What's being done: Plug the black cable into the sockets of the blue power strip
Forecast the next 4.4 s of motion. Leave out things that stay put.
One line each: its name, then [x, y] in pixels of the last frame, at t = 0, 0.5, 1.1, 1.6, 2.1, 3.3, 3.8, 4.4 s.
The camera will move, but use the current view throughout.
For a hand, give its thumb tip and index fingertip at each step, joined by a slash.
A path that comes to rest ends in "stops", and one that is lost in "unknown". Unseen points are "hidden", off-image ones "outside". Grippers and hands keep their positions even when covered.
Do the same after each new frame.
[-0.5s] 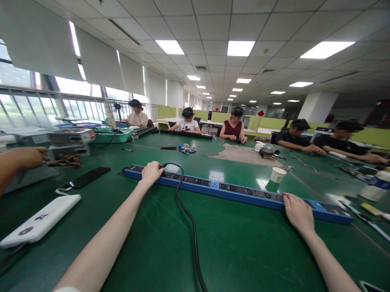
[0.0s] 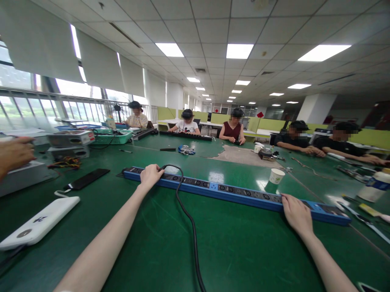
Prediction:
black power cable: [189, 216] [188, 214] [193, 215] [194, 215] [195, 215] [188, 213] [182, 217] [181, 223]
left hand: [164, 170]/[160, 171] [171, 164]/[166, 165] [171, 168]/[165, 171] [171, 171]/[166, 172] [171, 172]/[166, 173] [171, 161]/[168, 161] [175, 170]/[178, 168] [186, 171]/[185, 170]

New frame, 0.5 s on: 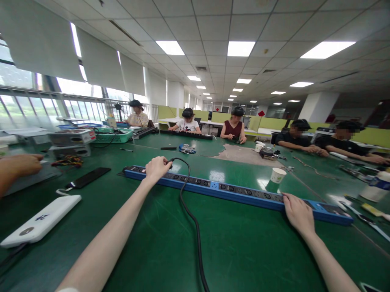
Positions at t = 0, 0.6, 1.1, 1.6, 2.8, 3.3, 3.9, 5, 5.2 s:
black power cable: [189, 213] [194, 214] [195, 214] [196, 214] [188, 212] [182, 216] [181, 222] [164, 234] [163, 236]
left hand: [171, 163]/[167, 164] [171, 167]/[166, 170] [172, 169]/[167, 171] [172, 171]/[166, 172] [171, 160]/[169, 160] [175, 169]/[179, 167] [187, 170]/[186, 169] [190, 178]/[192, 176] [191, 179]/[192, 179]

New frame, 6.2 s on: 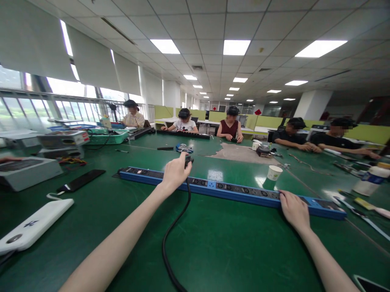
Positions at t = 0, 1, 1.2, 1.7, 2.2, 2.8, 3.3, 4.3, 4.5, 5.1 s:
black power cable: [169, 232] [164, 266] [167, 270] [166, 265] [187, 229] [186, 230] [192, 228] [196, 232] [198, 275] [196, 272]
left hand: [191, 165]/[189, 158] [215, 184]/[214, 184] [215, 186]/[215, 185] [217, 184]/[214, 186] [216, 185]/[214, 183] [215, 185]/[214, 181] [230, 177]/[229, 171] [245, 198]/[243, 186] [245, 192]/[235, 186] [246, 190]/[244, 202]

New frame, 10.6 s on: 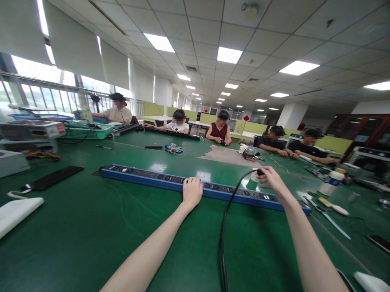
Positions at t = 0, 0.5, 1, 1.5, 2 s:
right hand: [263, 169]/[259, 170] [262, 194]/[261, 190] [258, 193]/[256, 191] [265, 182]/[265, 181] unknown

